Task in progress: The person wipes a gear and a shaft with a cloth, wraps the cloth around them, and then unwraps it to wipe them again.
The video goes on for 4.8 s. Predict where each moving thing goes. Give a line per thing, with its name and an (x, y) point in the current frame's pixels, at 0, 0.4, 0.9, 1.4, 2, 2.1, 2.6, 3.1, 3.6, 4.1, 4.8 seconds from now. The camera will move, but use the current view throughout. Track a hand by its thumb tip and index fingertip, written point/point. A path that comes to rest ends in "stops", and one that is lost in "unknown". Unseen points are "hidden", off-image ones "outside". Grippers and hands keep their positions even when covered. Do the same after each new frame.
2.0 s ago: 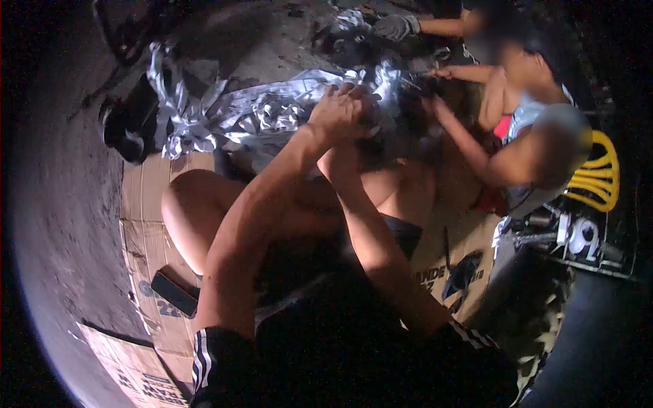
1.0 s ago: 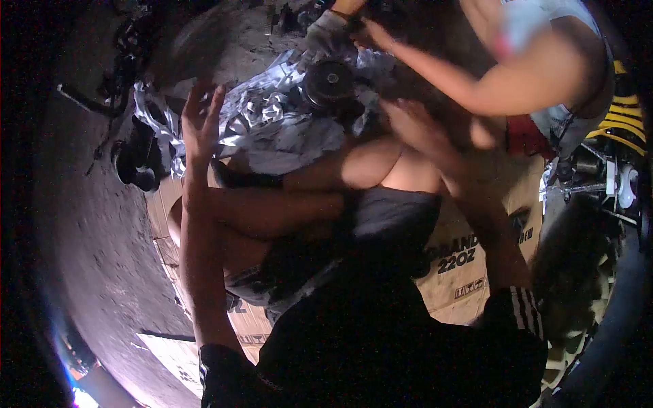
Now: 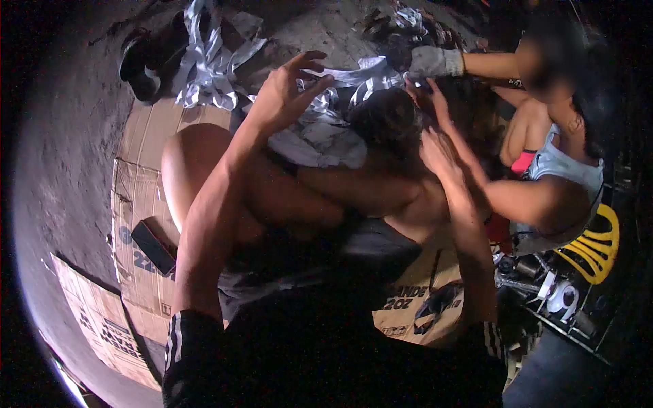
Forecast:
small white wiping cloth: (422, 111) (428, 92) (370, 88) (286, 97) (325, 112) (343, 120) (382, 128) (403, 143) (407, 150) (357, 109) (395, 132)
left hand: (329, 82)/(321, 59) (318, 77)/(310, 49) (292, 54)/(281, 32) (287, 59)/(275, 34) (298, 64)/(288, 35) (293, 66)/(282, 36) (297, 86)/(288, 52) (308, 103)/(302, 69) (332, 121)/(333, 91) (341, 122)/(338, 104) (353, 132)/(354, 108)
right hand: (425, 139)/(419, 126) (430, 104)/(427, 93) (396, 86)/(394, 83) (401, 137)/(349, 72) (337, 108)/(333, 97) (366, 118)/(360, 106) (394, 165)/(396, 156) (403, 168)/(402, 156) (410, 161)/(415, 144) (358, 125)/(369, 99) (421, 128)/(419, 114)

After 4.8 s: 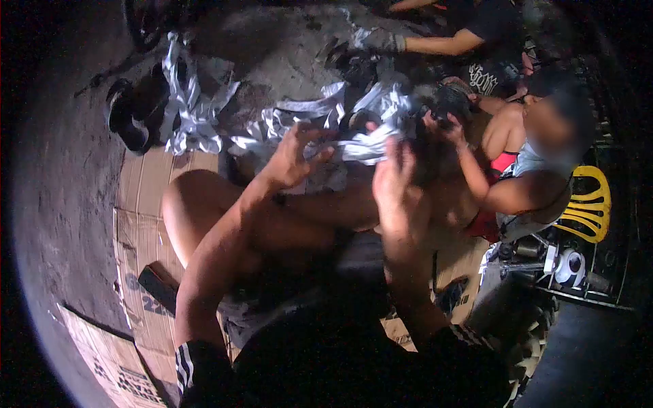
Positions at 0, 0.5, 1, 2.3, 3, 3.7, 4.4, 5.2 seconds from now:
small white wiping cloth: (365, 148) (398, 141) (390, 154) (353, 154) (338, 129) (372, 104) (383, 159) (409, 156)
left hand: (328, 155)/(326, 134) (316, 141)/(311, 124) (323, 140)/(317, 123) (351, 165)/(349, 141) (344, 134)/(340, 123) (369, 110)/(376, 111) (388, 155)/(392, 155) (400, 178)/(402, 173)
right hand: (387, 140)/(384, 128) (394, 141)/(398, 132) (383, 152)/(387, 142) (344, 166)/(347, 155) (390, 170)/(392, 157) (428, 152)/(415, 146) (445, 157)/(433, 149) (412, 152)/(415, 145)

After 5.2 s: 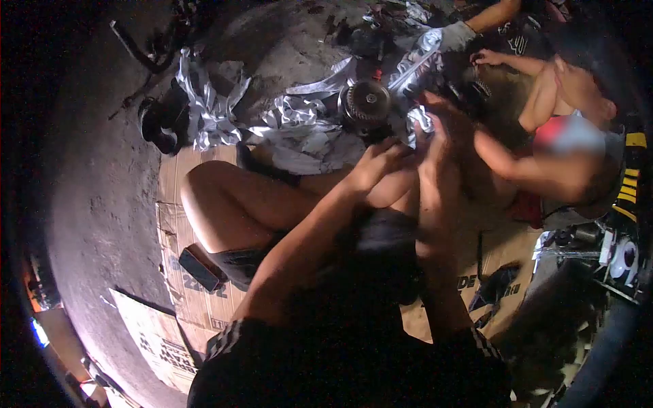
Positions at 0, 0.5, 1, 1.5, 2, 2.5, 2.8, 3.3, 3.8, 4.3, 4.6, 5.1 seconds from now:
small white wiping cloth: (419, 122) (388, 127) (379, 128) (357, 123) (338, 107) (371, 138) (379, 139) (387, 131) (400, 60) (360, 63) (381, 76) (371, 89)
left hand: (400, 147)/(408, 141) (318, 177)/(329, 169) (317, 181)/(329, 171) (328, 184)/(336, 171) (323, 181)/(333, 168) (322, 182)/(332, 171) (323, 185)/(332, 170) (325, 183)/(335, 172) (325, 187)/(333, 179) (329, 180)/(334, 167) (333, 149)/(320, 122) (361, 119)/(340, 67)
right hand: (421, 117)/(425, 109) (380, 121)/(385, 123) (369, 143)/(372, 132) (350, 142)/(353, 127) (333, 126)/(346, 105) (379, 151)/(370, 130) (389, 148)/(381, 130) (395, 128)/(390, 116) (411, 93)/(409, 91) (375, 53)/(365, 52) (388, 63)/(381, 58) (380, 89)/(370, 83)

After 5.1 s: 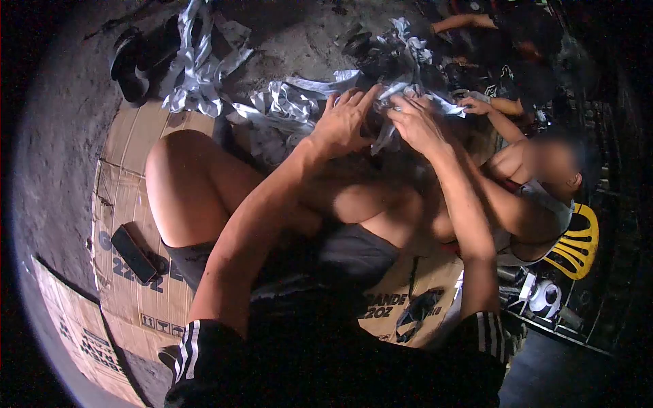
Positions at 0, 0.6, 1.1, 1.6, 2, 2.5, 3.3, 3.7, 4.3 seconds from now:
small white wiping cloth: (389, 114) (386, 152) (388, 116) (394, 132) (390, 129) (390, 135) (389, 121) (378, 120) (384, 131)
left hand: (372, 139)/(377, 85) (373, 139)/(377, 83) (374, 139)/(378, 82) (375, 140)/(381, 85) (377, 142)/(383, 88) (378, 144)/(382, 89) (369, 137)/(390, 87) (366, 136)/(384, 87) (369, 139)/(383, 85)
right hand: (397, 118)/(390, 108) (400, 128)/(395, 119) (393, 119)/(389, 110) (396, 130)/(396, 123) (396, 125)/(395, 119) (391, 130)/(392, 123) (395, 123)/(396, 122) (377, 120)/(376, 115) (387, 133)/(388, 133)

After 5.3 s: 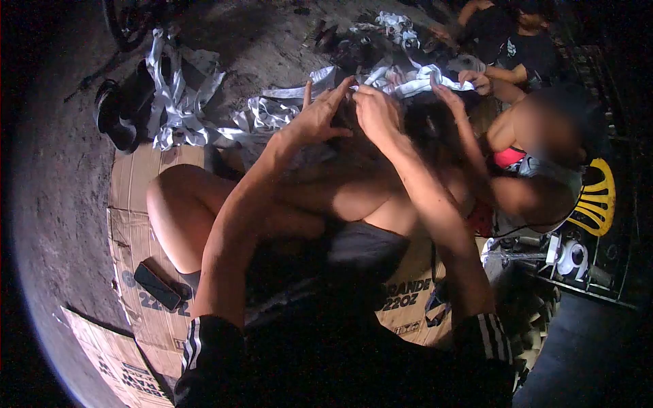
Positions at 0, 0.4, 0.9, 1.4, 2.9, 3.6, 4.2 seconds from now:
small white wiping cloth: (355, 92) (360, 125) (358, 92) (362, 95) (386, 163) (367, 191) (369, 221)
left hand: (347, 133)/(348, 77) (350, 133)/(352, 77) (347, 133)/(350, 76) (348, 134)/(349, 78) (322, 203)/(320, 188) (345, 212)/(338, 182) (354, 225)/(361, 218)
right hand: (359, 102)/(356, 98) (365, 124)/(366, 123) (363, 101)/(360, 96) (368, 107)/(366, 103) (383, 171)/(399, 165) (385, 204)/(388, 185) (381, 226)/(370, 207)

